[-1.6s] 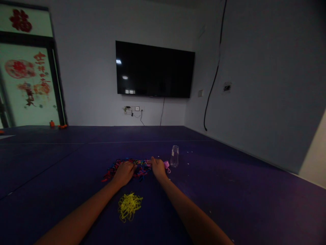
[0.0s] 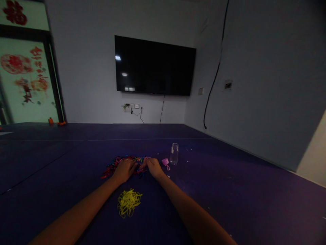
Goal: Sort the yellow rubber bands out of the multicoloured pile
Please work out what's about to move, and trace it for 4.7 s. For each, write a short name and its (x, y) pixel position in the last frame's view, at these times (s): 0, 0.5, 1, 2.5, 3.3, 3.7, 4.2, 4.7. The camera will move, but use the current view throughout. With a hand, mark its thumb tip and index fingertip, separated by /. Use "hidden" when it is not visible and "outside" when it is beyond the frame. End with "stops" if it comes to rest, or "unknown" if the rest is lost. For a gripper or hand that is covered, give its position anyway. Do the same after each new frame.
left hand: (137, 164)/(134, 171) (137, 166)/(139, 167) (139, 167)/(141, 163) (128, 158)/(131, 159) (131, 162)/(135, 162) (132, 163)/(136, 163) (132, 166)/(138, 167) (132, 167)/(138, 168)
right hand: (144, 157)/(139, 170) (144, 156)/(141, 168) (148, 165)/(144, 160) (148, 166)/(145, 164) (144, 164)/(143, 162) (143, 165)/(141, 162) (143, 164)/(142, 164) (144, 165)/(143, 166)

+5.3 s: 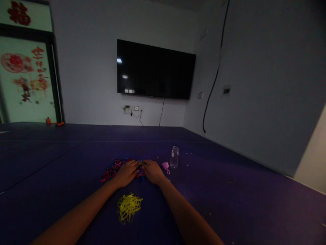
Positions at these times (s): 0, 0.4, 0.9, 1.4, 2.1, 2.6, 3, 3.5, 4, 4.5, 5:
left hand: (138, 171)/(142, 166) (138, 170)/(138, 171) (138, 170)/(141, 167) (138, 171)/(141, 167) (136, 165)/(138, 161) (133, 162)/(135, 166) (135, 167)/(134, 171) (139, 188)/(134, 192) (135, 169)/(138, 165) stops
right hand: (143, 168)/(141, 167) (142, 168)/(141, 166) (141, 169)/(140, 167) (141, 169)/(140, 166) (139, 169)/(136, 161) (135, 175)/(130, 166) (143, 163)/(141, 163) (143, 164)/(141, 166) (140, 169)/(137, 163) (140, 169)/(138, 167) (140, 168)/(139, 170)

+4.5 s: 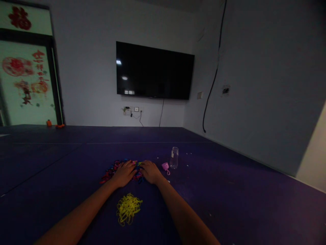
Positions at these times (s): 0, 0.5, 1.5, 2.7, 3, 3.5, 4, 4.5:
left hand: (136, 171)/(137, 167) (134, 171)/(138, 167) (135, 172)/(140, 168) (130, 168)/(133, 166) (134, 170)/(137, 169) (135, 172)/(138, 169) (131, 167)/(137, 162) (130, 165)/(133, 167)

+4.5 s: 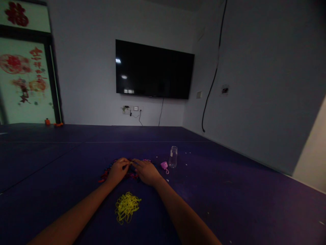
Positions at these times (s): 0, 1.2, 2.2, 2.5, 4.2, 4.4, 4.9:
left hand: (129, 164)/(132, 166) (131, 186)/(133, 188) (131, 170)/(133, 166) (132, 169)/(134, 165) (135, 163)/(137, 166) (133, 163)/(135, 167) (131, 158)/(133, 161)
right hand: (136, 171)/(131, 165) (140, 168)/(139, 170) (139, 169)/(139, 170) (140, 168)/(139, 171) (137, 169)/(136, 165) stops

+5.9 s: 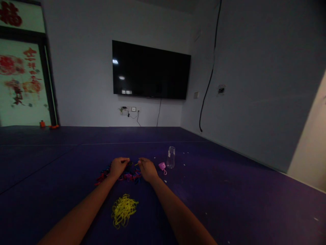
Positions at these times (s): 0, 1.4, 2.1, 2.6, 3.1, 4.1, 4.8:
left hand: (129, 160)/(131, 160) (130, 163)/(133, 163) (126, 158)/(128, 159) (126, 160)/(129, 161) (126, 160)/(128, 160) (121, 202)/(127, 204) (121, 201)/(128, 197)
right hand: (139, 162)/(137, 161) (135, 168)/(135, 169) (137, 164)/(135, 165) (136, 168)/(135, 169) (137, 165)/(135, 165) (134, 203)/(127, 200) (137, 202)/(130, 189)

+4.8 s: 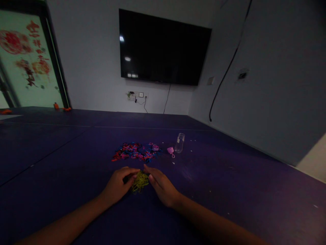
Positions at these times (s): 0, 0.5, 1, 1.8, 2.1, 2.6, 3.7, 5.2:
left hand: (135, 175)/(141, 173) (135, 175)/(141, 172) (135, 171)/(141, 163) (139, 196)/(141, 169) (135, 191)/(142, 169) (133, 184)/(141, 168) (128, 173)/(134, 168) (133, 180)/(142, 178)
right hand: (150, 177)/(143, 167) (150, 175)/(145, 166) (154, 170)/(148, 170) (153, 172)/(148, 176) (152, 174)/(150, 183) (147, 186)/(144, 196) (149, 182)/(148, 192) (150, 171)/(148, 163)

